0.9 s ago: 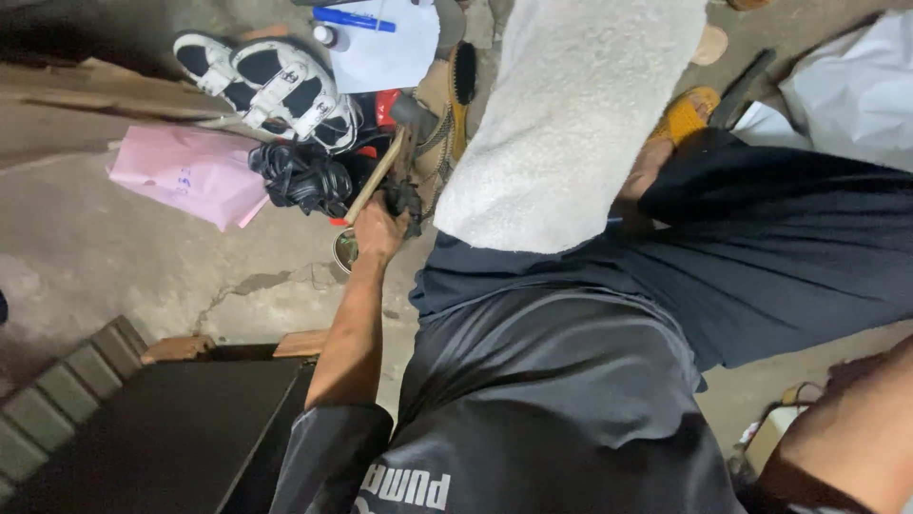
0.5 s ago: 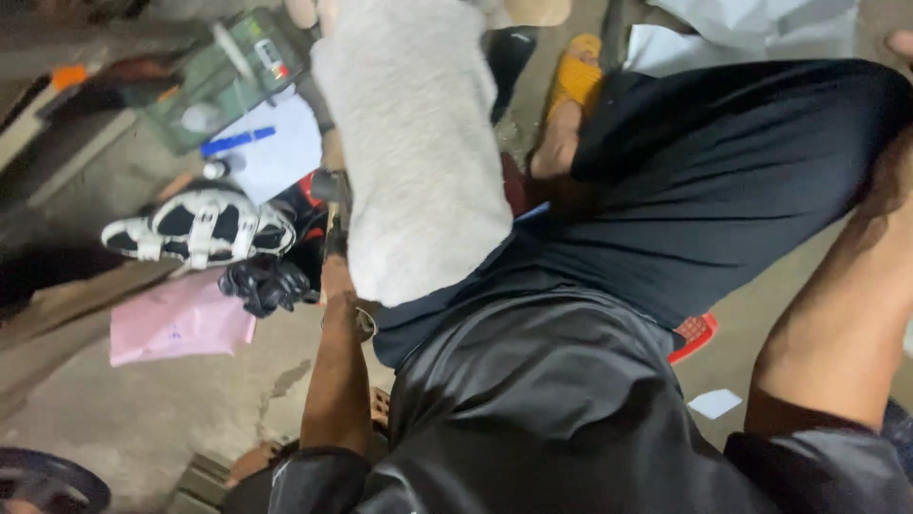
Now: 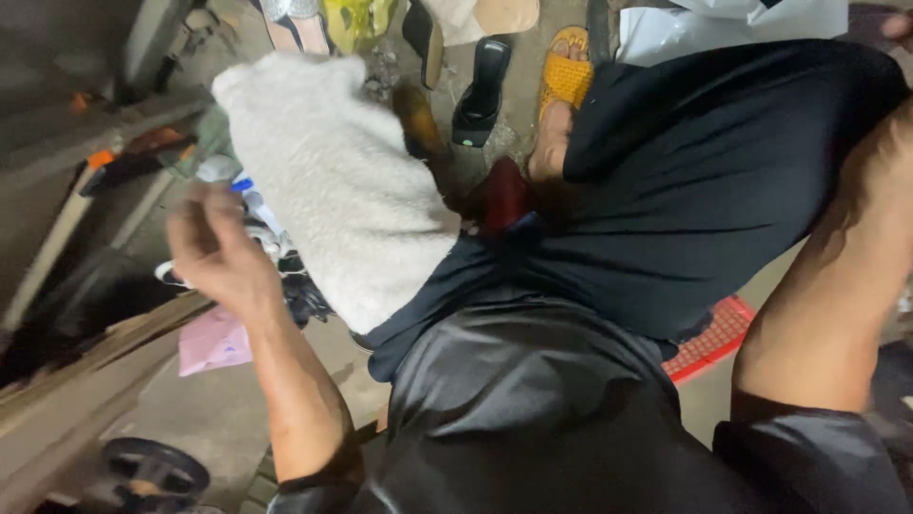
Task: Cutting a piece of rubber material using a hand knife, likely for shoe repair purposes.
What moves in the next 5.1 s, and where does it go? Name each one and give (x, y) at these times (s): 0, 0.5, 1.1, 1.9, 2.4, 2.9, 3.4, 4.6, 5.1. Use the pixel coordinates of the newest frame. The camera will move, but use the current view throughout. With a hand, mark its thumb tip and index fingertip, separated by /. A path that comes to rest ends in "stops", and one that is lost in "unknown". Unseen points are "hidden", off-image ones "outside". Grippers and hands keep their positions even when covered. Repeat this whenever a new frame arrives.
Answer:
black sandal with clear heel: (481, 93) (481, 93) (498, 68) (439, 351) (480, 395) (509, 372) (514, 378) (527, 365) (471, 308)
small black rubber heel piece: (870, 23) outside outside (517, 243) (521, 253) (534, 236) (538, 238) (543, 236) (529, 249)
left hand: (214, 195)/(207, 184) (500, 60)/(493, 58) (514, 83)/(478, 63) (440, 413)/(337, 260) (499, 425)/(390, 299) (520, 369)/(427, 237) (529, 420)/(420, 258) (570, 423)/(541, 341) (426, 309)/(416, 193)
right hand: outside/(884, 39) outside (897, 24)/outside (525, 270)/(552, 253) (522, 298)/(542, 269) (529, 289)/(538, 249) (525, 286)/(561, 248) (557, 265)/(571, 232) (545, 255)/(544, 226)

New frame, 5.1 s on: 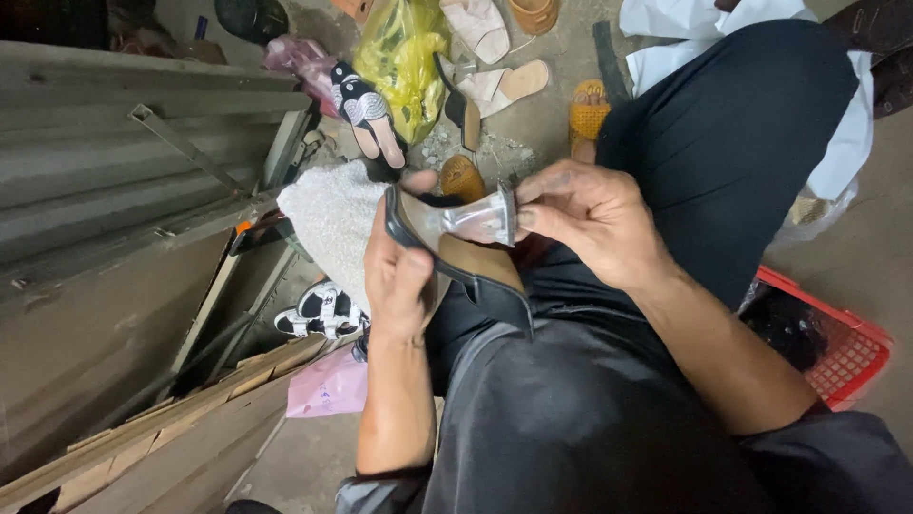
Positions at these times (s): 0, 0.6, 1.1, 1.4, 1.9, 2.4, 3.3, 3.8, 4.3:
black sandal with clear heel: (459, 257) (454, 255) (463, 259) (444, 265) (464, 260) (484, 121) (417, 118) hidden hidden
small black rubber heel piece: (509, 214) (488, 199) (510, 188) (510, 192) (513, 189) outside hidden hidden (510, 186)
left hand: (416, 248)/(416, 180) (380, 198)/(454, 189) (474, 283)/(423, 204) (461, 298)/(408, 226) (506, 298)/(439, 221) (510, 113)/(479, 99) (399, 102)/(381, 83) (418, 319)/(422, 317) (467, 306)/(444, 306)
right hand: (524, 218)/(517, 193) (504, 203)/(499, 186) (523, 211)/(519, 183) (534, 201)/(525, 179) (521, 210)/(521, 197) (824, 2)/outside unknown

